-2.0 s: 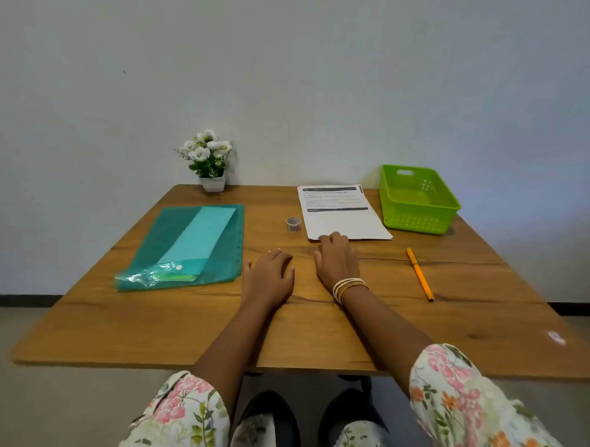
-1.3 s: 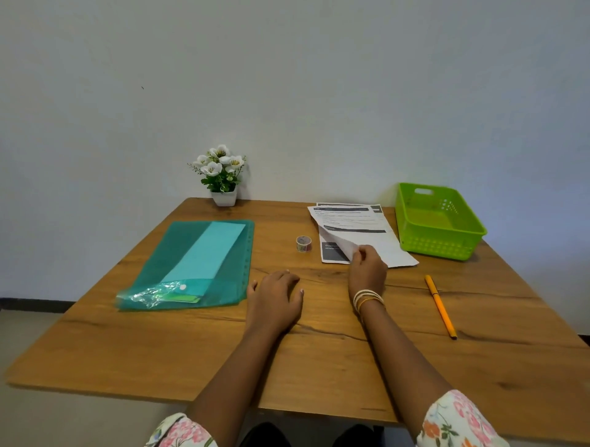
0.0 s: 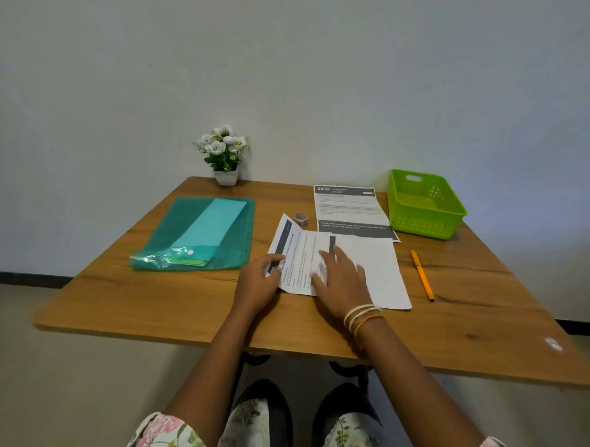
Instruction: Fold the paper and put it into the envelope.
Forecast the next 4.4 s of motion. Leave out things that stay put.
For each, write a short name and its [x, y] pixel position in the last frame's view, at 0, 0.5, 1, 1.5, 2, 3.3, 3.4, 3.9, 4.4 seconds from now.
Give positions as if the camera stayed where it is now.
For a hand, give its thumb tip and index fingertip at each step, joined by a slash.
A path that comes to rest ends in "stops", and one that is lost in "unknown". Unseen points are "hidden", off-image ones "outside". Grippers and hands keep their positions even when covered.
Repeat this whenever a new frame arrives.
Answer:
white printed paper sheet: [339, 264] [343, 268] [356, 268] [356, 267] [355, 264] [342, 260] [342, 260] [339, 258] [342, 278]
left hand: [279, 265]/[283, 255] [265, 249]/[271, 238] [306, 282]/[305, 267] [317, 274]/[309, 254] [301, 256]/[294, 252] [326, 279]/[332, 268] [325, 277]/[331, 268] [316, 267]/[301, 236] [328, 277]/[324, 260]
right hand: [311, 272]/[320, 254] [318, 286]/[322, 266] [335, 275]/[333, 265] [329, 284]/[328, 272] [326, 275]/[326, 270] [337, 292]/[341, 269] [341, 289]/[342, 268] [361, 262]/[359, 266] [367, 267]/[362, 266]

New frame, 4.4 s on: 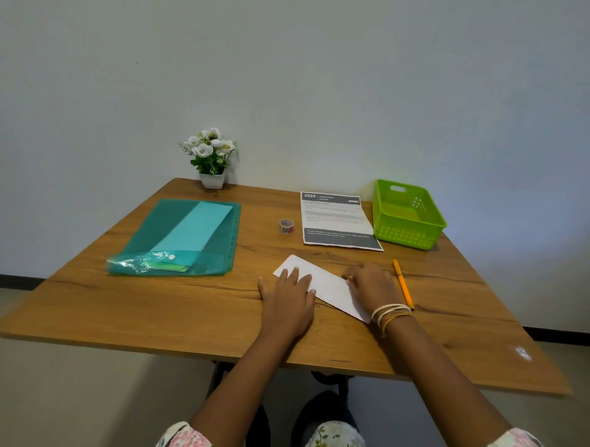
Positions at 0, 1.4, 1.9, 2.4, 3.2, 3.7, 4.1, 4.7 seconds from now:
white printed paper sheet: [326, 287] [333, 261] [293, 259] stops
teal plastic folder: [182, 237] [182, 237] [192, 238] [213, 238] [225, 238] [221, 242] stops
left hand: [312, 285]/[309, 268] [291, 278]/[291, 257] [255, 275]/[242, 256] [206, 260]/[211, 246] [194, 256]/[203, 256] [212, 277]/[208, 258] [198, 261]/[197, 256] [194, 256]/[195, 251]
right hand: [351, 276]/[346, 274] [326, 277]/[332, 259] [283, 276]/[285, 264] [274, 263]/[270, 249] [232, 262]/[230, 257] [242, 296]/[245, 291] [236, 270]/[239, 273] [220, 270]/[227, 262]

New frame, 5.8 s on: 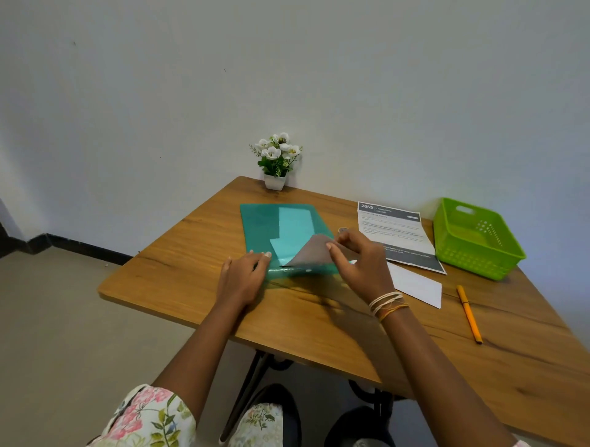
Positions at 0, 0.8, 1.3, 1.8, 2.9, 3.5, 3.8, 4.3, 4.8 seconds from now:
white printed paper sheet: [413, 284] [413, 284] [413, 284] [413, 284] [405, 297] [414, 315] [405, 313] [386, 305] [374, 293]
teal plastic folder: [286, 239] [286, 244] [266, 232] [250, 228] stops
white envelope: [309, 252] [348, 222] [322, 239] [317, 249] [320, 248] [316, 245] [317, 246] [326, 249] [325, 248]
left hand: [266, 255]/[270, 259] [268, 272]/[279, 252] [276, 263]/[264, 254] [280, 253]/[281, 247] [336, 277]/[334, 271] [335, 270]/[334, 271] stops
right hand: [327, 246]/[333, 245] [383, 210]/[389, 190] [358, 252]/[353, 245] [319, 290]/[321, 275] [385, 295]/[408, 296] [394, 305]/[389, 294] [386, 305]/[380, 298] [358, 291]/[360, 283] [358, 293]/[364, 287]

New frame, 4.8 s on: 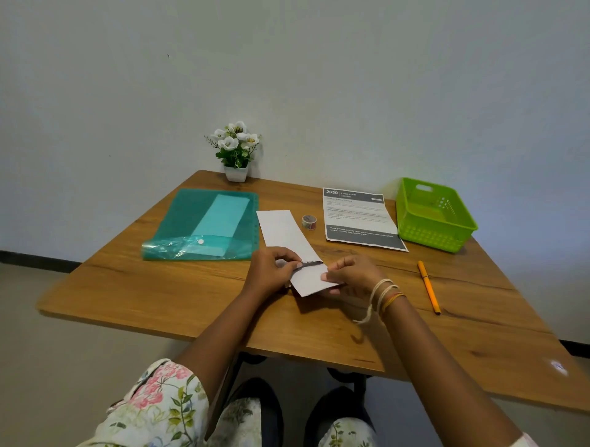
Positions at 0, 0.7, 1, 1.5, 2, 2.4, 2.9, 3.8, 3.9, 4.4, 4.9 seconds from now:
white printed paper sheet: [312, 281] [299, 273] hidden hidden hidden hidden hidden hidden hidden hidden hidden
white envelope: [287, 238] [285, 242] [285, 242] [291, 244] [292, 244] [292, 245] [291, 246] [282, 230] [278, 223] [280, 232] [319, 253]
left hand: [299, 261]/[300, 259] [299, 263]/[299, 260] [298, 266]/[301, 262] [313, 276]/[308, 273] [306, 276]/[308, 267] [298, 285]/[307, 270] [301, 293]/[305, 269] [280, 263]/[282, 241] [270, 262]/[273, 238] [256, 255]/[251, 240] [267, 267]/[269, 253]
right hand: [321, 280]/[326, 273] [307, 271]/[313, 263] [311, 268]/[312, 254] [324, 277]/[322, 268] [320, 277]/[320, 272] [307, 284]/[303, 275] [326, 279]/[327, 282] [299, 244]/[298, 256] [305, 242]/[299, 256] [343, 248]/[345, 249] [374, 253]/[385, 253]

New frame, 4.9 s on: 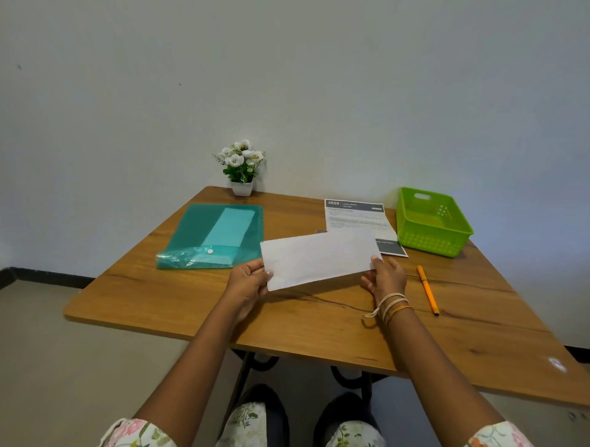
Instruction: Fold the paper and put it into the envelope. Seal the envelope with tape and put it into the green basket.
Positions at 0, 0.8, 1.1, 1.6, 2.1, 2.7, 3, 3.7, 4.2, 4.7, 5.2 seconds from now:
white envelope: [320, 258] [343, 269] [340, 269] [338, 264] stops
small patterned tape roll: [315, 230] [315, 230] [315, 230] [315, 230] [320, 231] [319, 242] [321, 242] [316, 242] [318, 245] stops
left hand: [272, 273]/[274, 260] [293, 257]/[289, 263] [290, 259]/[282, 260] [318, 259]/[314, 253] [317, 256]/[314, 251] [318, 256]/[318, 252] [317, 258]/[319, 254] [315, 253]/[318, 254] stops
right hand: [373, 258]/[384, 258] [395, 272]/[400, 269] [391, 275]/[396, 282] [356, 267]/[363, 265] [323, 239]/[318, 232] [323, 261]/[320, 254] [328, 256]/[328, 241] [320, 255]/[321, 245] [322, 254]/[322, 252] [322, 253]/[323, 248] [323, 254]/[323, 254]

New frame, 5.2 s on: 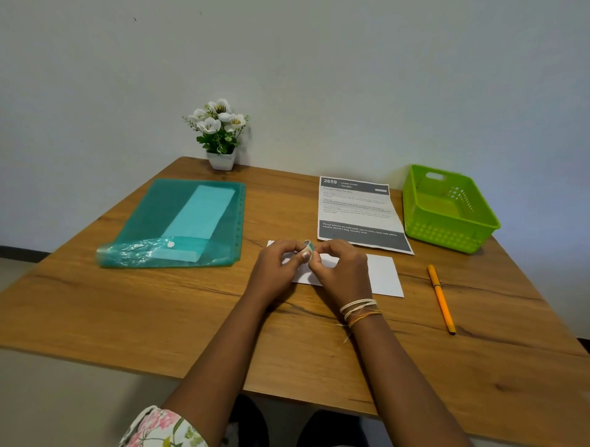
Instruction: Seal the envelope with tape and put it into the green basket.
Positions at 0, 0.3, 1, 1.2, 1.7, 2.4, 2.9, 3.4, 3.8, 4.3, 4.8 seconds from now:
small patterned tape roll: [307, 248] [311, 249] [307, 247] [303, 241] [296, 226] stops
small piece of tape: hidden [319, 247] [331, 237] [332, 237] [340, 233] [346, 233] [364, 244] [382, 263] stops
left hand: [306, 250]/[310, 252] [307, 253]/[310, 256] [300, 250]/[305, 253] [302, 245]/[302, 244] [308, 230]/[305, 215] [338, 237]/[340, 228] [354, 249]/[351, 230] [367, 275]/[377, 265] [368, 275]/[376, 264] [381, 265]/[378, 265] [383, 263]/[382, 258]
right hand: [313, 252]/[314, 251] [320, 251]/[322, 251] [331, 244]/[332, 244] [333, 245]/[334, 243] [343, 239]/[341, 237] [352, 232]/[350, 231] [369, 244]/[369, 243] [386, 262]/[387, 266] [389, 263]/[389, 268] [386, 266]/[387, 270] [390, 263]/[389, 268]

